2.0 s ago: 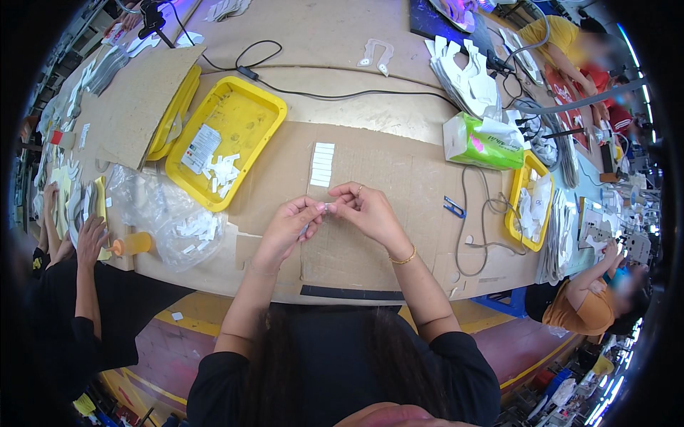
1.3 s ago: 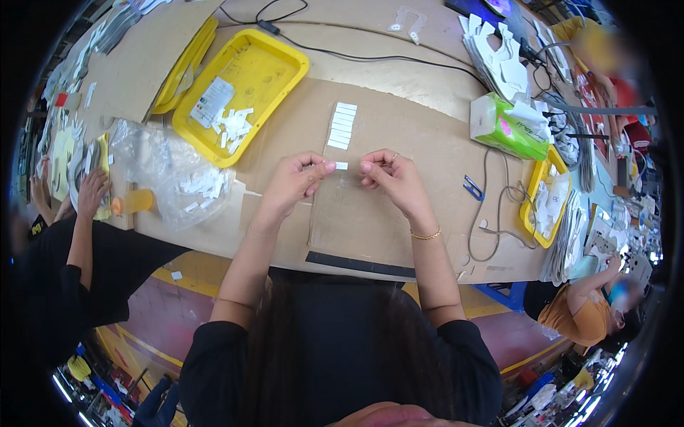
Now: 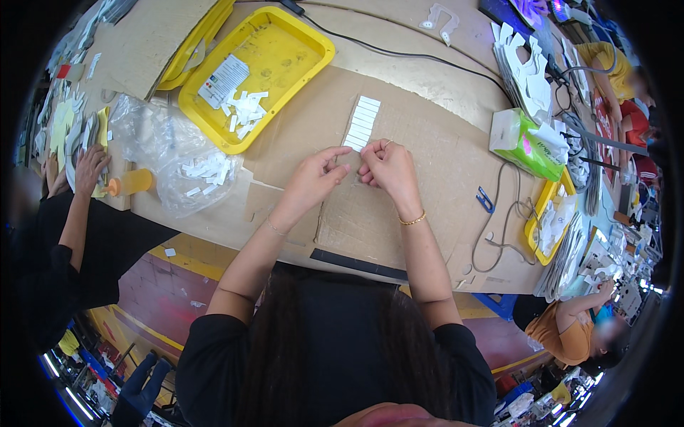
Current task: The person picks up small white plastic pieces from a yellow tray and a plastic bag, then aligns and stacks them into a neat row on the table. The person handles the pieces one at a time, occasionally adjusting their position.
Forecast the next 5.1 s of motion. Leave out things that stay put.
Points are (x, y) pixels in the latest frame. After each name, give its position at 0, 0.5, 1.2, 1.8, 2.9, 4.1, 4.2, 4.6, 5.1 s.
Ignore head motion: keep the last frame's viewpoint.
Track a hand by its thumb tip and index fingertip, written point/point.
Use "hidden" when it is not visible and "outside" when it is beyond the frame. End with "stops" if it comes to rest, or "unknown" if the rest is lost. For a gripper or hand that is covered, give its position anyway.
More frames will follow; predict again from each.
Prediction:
small white rectangular piece: hidden hidden (351, 179) (356, 165) (352, 152) hidden hidden hidden hidden
small white rectangular piece: hidden hidden hidden hidden hidden (342, 176) (342, 177) (346, 186) (379, 159)
left hand: (348, 169)/(349, 151) (349, 171)/(351, 150) (355, 181)/(357, 144) (350, 162)/(345, 168) (346, 149)/(340, 153) (346, 169)/(334, 123) (347, 169)/(334, 122) (348, 171)/(332, 119) (351, 158)/(357, 146)
right hand: (365, 149)/(363, 157) (366, 150)/(366, 154) (360, 179)/(360, 169) (367, 166)/(367, 168) (363, 178)/(364, 171) (354, 178)/(355, 159) (353, 179)/(354, 159) (355, 179)/(354, 167) (380, 158)/(379, 145)

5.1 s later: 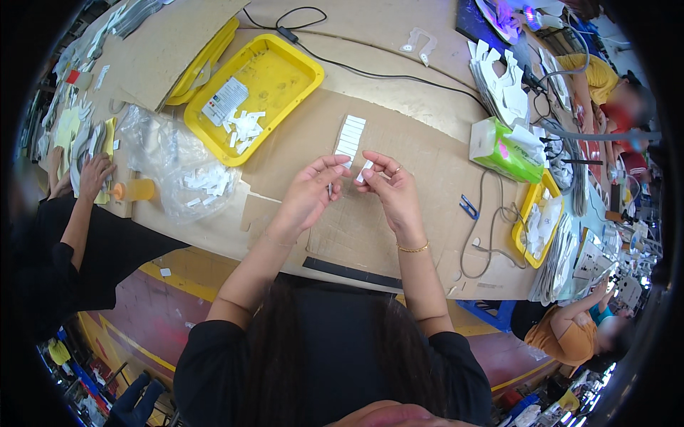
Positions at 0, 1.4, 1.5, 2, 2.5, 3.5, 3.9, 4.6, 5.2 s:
small white rectangular piece: (364, 171) (355, 187) (357, 189) (357, 186) (362, 187) (339, 174) (340, 173) (340, 172) hidden
left hand: (339, 170)/(345, 160) (351, 190)/(350, 188) (351, 191)/(350, 190) (346, 183)/(346, 183) (343, 182)/(341, 183) (332, 170)/(329, 174) (333, 169)/(329, 173) (332, 169)/(325, 172) (296, 136)/(316, 131)
right hand: (365, 169)/(365, 158) (362, 188)/(361, 188) (364, 189)/(363, 189) (370, 183)/(368, 183) (370, 187)/(370, 188) (378, 189)/(379, 191) (364, 192)/(366, 190) (350, 198)/(345, 187) (342, 177)/(341, 161)

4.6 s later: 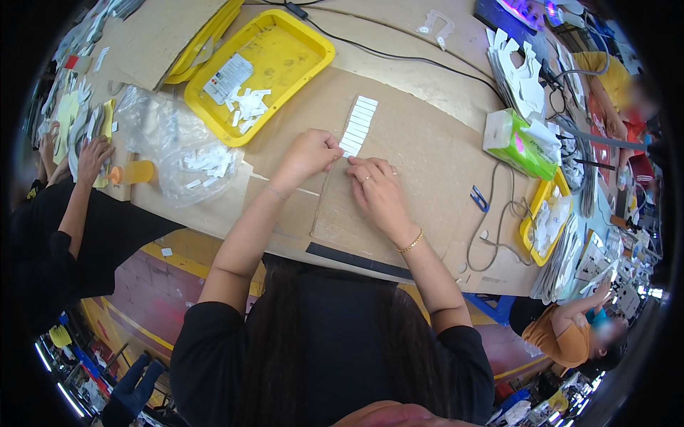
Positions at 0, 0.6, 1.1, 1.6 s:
small white rectangular piece: hidden (332, 151) (345, 148) (356, 166)
left hand: (340, 151)/(332, 154) (303, 116)/(325, 111) (323, 128)/(335, 116) (347, 160)/(348, 166)
right hand: (357, 183)/(353, 171) (350, 161)/(351, 144) (351, 161)/(360, 153) (372, 168)/(376, 158)

